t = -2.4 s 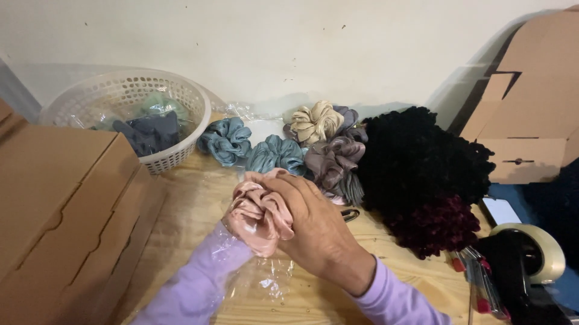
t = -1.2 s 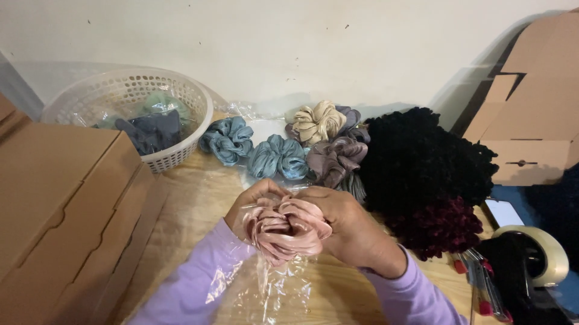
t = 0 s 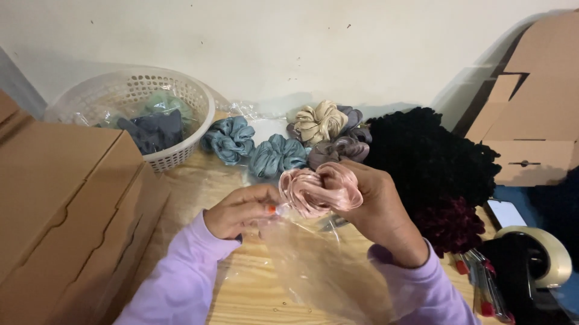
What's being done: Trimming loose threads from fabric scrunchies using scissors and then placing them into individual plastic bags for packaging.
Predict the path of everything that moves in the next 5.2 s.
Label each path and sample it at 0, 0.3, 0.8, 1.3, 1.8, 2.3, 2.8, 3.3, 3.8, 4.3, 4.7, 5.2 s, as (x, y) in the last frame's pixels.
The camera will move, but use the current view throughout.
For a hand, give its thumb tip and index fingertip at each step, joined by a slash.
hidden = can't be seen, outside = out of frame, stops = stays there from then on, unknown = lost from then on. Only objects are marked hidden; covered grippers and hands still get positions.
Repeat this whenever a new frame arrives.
pink satin scrunchie: (320, 190) (340, 179) (317, 195) (313, 200) (319, 196) (307, 206) (303, 221) (301, 221) (305, 214) (294, 207) (309, 212) (317, 224)
clear plastic bag: (321, 262) (278, 267) (279, 266) (254, 256) (259, 254) (252, 257) (254, 253) (258, 249) (264, 246) (265, 236) (262, 245) (269, 256)
left hand: (272, 206)/(281, 206) (275, 212)/(281, 213) (292, 207)/(293, 209) (283, 195)/(283, 199) (281, 187)/(284, 191) (278, 188)/(281, 189) (284, 184)/(287, 186) (290, 186)/(296, 187) (290, 183)/(294, 185) (270, 166)/(275, 167) (277, 203)/(284, 186) (277, 238)/(295, 217)
right hand: (313, 199)/(321, 195) (331, 196)/(337, 181) (307, 208)/(312, 194) (310, 208)/(316, 217) (301, 205)/(313, 220) (311, 217)/(307, 208) (304, 210)/(306, 222) (296, 214)/(294, 196) (299, 210)/(304, 204) (292, 240)/(291, 179) (308, 222)/(303, 199) (307, 207)/(304, 206)

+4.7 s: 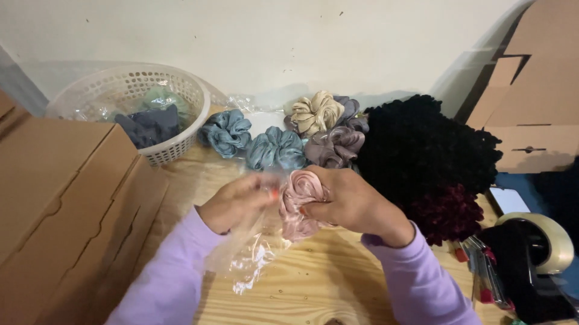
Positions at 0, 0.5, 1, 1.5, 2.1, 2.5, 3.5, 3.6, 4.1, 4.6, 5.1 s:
pink satin scrunchie: (303, 202) (309, 213) (302, 213) (301, 211) (288, 209) (291, 226) (297, 248) (293, 253) (294, 258) (276, 229) (274, 211)
clear plastic bag: (258, 235) (264, 245) (278, 247) (281, 247) (279, 231) (289, 234) (296, 236) (293, 236) (293, 247) (278, 211) (277, 193)
left hand: (272, 193)/(279, 177) (272, 228)/(290, 207) (289, 216)/(292, 197) (298, 212)/(299, 194) (284, 208)/(284, 185) (312, 225)/(304, 189) (302, 223)/(302, 200) (304, 224)/(302, 204) (299, 233)/(307, 205) (280, 214)/(284, 188) (263, 183)/(264, 173)
right hand: (302, 212)/(297, 189) (299, 196)/(297, 196) (306, 211)/(296, 172) (309, 209)/(302, 182) (324, 212)/(314, 161) (300, 247)/(289, 204) (316, 225)/(294, 214) (311, 233)/(289, 214) (309, 215)/(297, 196) (314, 193)/(305, 156) (314, 168)/(328, 124)

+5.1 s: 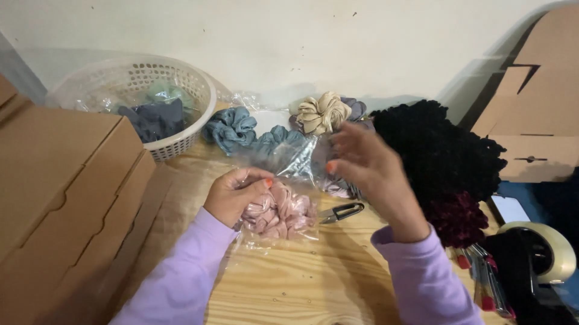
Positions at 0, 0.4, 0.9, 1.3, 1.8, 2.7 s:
pink satin scrunchie: (279, 211) (283, 212) (284, 215) (280, 213) (286, 205) (263, 188)
clear plastic bag: (282, 193) (285, 193) (284, 202) (281, 212) (287, 205) (266, 184)
left hand: (269, 183)/(270, 172) (270, 184)/(272, 173) (261, 184)/(273, 173) (258, 182)/(246, 206) (264, 182)/(266, 157) (256, 172)/(270, 172)
right hand: (326, 170)/(340, 125) (297, 186)/(296, 181) (298, 185)/(293, 174) (309, 188)/(303, 192) (318, 186)/(311, 195) (293, 204)/(270, 165)

